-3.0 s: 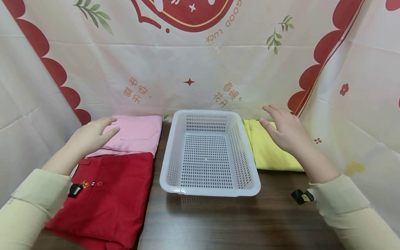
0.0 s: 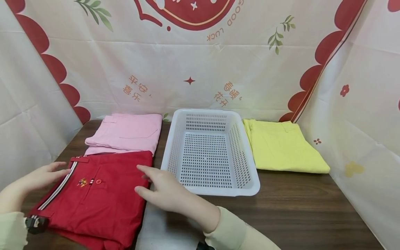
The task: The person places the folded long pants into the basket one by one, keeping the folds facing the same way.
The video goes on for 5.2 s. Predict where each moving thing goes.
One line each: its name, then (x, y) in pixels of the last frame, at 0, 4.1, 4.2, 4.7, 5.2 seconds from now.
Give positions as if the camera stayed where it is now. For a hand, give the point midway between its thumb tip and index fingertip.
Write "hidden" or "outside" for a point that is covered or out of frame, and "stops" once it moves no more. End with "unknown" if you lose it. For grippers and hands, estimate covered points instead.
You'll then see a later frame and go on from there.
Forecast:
folded red pants: (100, 197) (92, 194) (92, 193) (87, 190) (86, 184)
left hand: (73, 167) (68, 176) (68, 176) (65, 172) unknown
right hand: (143, 176) (141, 187) (141, 187) (138, 183) (137, 174)

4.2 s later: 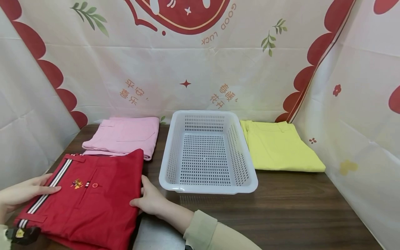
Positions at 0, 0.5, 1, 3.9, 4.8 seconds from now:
folded red pants: (89, 197) (85, 193) (82, 186) (166, 139) (181, 134)
right hand: (138, 190) (135, 185) (134, 176) (212, 130) (221, 126)

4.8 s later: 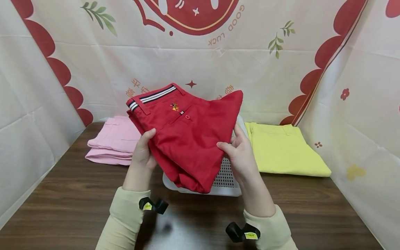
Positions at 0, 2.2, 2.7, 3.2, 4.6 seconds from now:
folded red pants: (187, 135) (202, 159) (204, 149) (209, 144) (216, 138)
left hand: (163, 123) (172, 130) unknown
right hand: (227, 127) (246, 140) (248, 132) (255, 126) (257, 126)

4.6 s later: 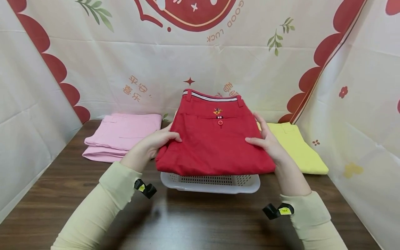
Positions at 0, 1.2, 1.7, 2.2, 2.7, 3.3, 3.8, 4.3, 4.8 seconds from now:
folded red pants: (214, 136) (209, 145) (209, 146) (209, 149) (208, 153) (208, 156) stops
left hand: (189, 130) (186, 139) (190, 138) (192, 139) (191, 136) (196, 145) (195, 145) (196, 161) (191, 166)
right hand: (255, 124) (244, 131) (241, 130) (235, 134) (232, 138) (228, 151) (227, 153) (235, 156) unknown

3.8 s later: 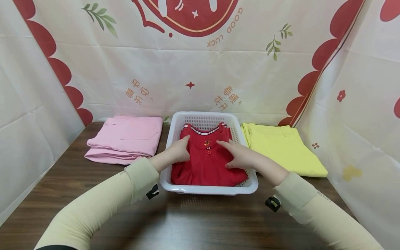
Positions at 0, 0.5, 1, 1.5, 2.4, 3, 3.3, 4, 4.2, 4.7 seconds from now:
left hand: (195, 146) (196, 162) (191, 167) (190, 167) (191, 166) (192, 156) (191, 149) (181, 142) (177, 139) (156, 131)
right hand: (227, 155) (235, 158) unknown

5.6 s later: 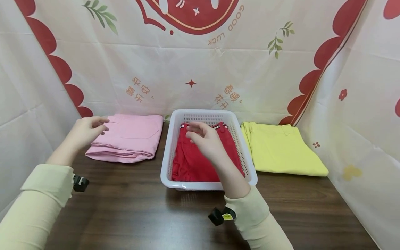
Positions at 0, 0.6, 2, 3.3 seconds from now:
left hand: (113, 123) (101, 126) (94, 136) (99, 143)
right hand: (194, 128) (168, 129) (154, 149) (157, 152)

